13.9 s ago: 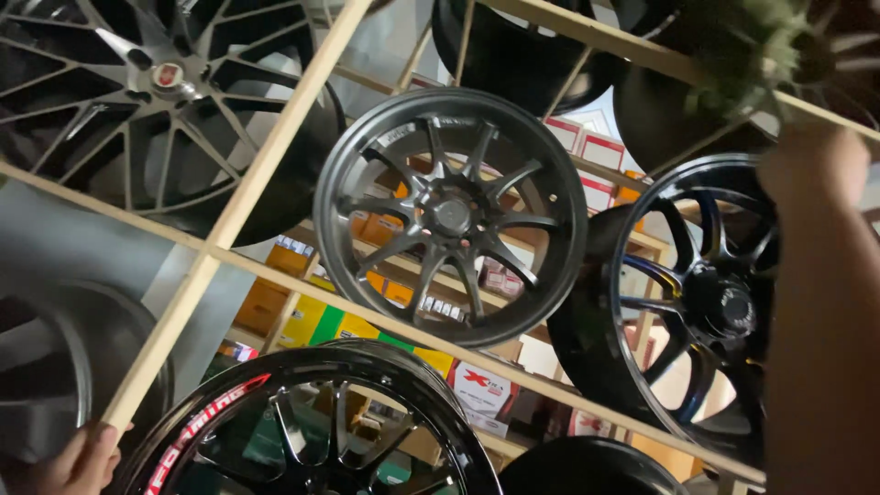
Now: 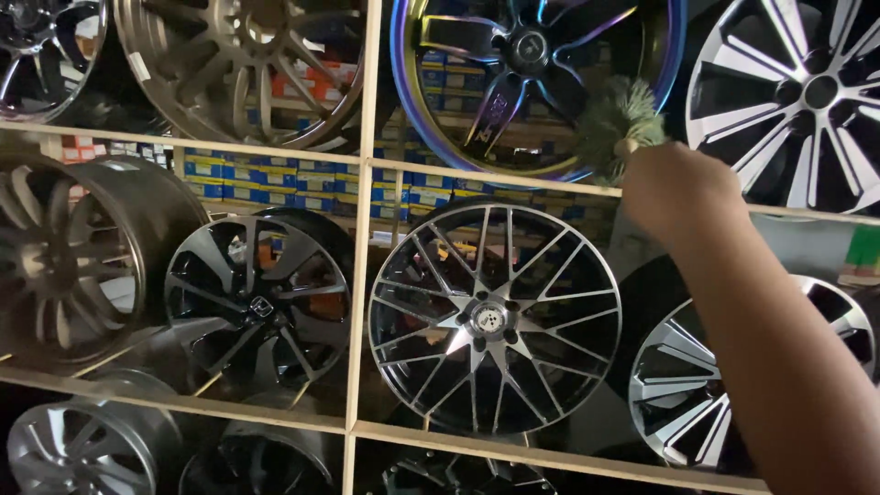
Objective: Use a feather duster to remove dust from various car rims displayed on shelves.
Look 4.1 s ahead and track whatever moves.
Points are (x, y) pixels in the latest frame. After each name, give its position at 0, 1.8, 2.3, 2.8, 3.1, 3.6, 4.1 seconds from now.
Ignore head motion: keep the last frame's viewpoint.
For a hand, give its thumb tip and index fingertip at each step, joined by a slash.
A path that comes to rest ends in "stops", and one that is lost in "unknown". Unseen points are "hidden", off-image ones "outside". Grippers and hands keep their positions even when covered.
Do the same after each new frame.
feather duster: (622, 127) (464, 36) (551, 50) (581, 86) (634, 96) (445, 147) (674, 32)
right hand: (653, 187)/(657, 189) (571, 129)/(561, 104) (574, 160)/(570, 153) (650, 196)/(649, 193) (653, 195)/(652, 192) (510, 257)/(511, 246) (687, 147)/(675, 150)

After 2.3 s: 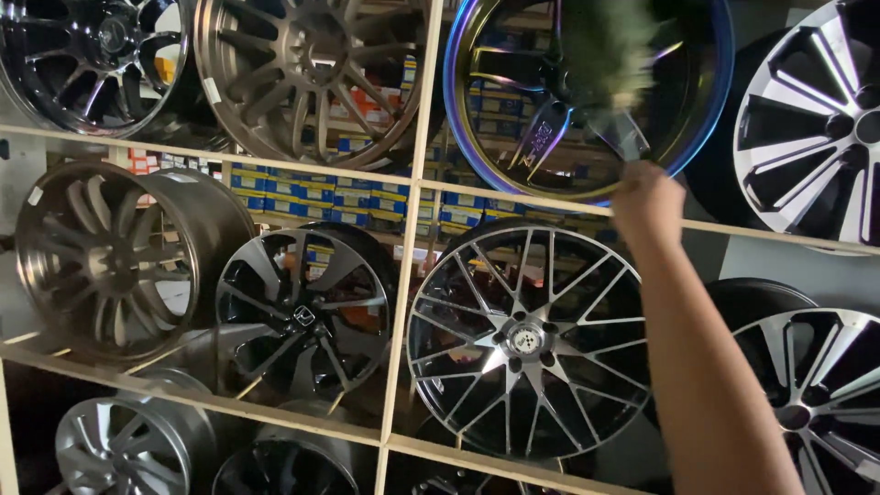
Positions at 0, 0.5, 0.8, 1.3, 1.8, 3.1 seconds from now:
feather duster: (612, 76) (639, 111) (695, 122) (502, 167) (743, 61) (716, 48)
right hand: (631, 183)/(626, 176) (709, 221)/(707, 218) (714, 221)/(711, 217) (564, 277)/(564, 266) (754, 173)/(740, 176) (740, 150)/(745, 147)

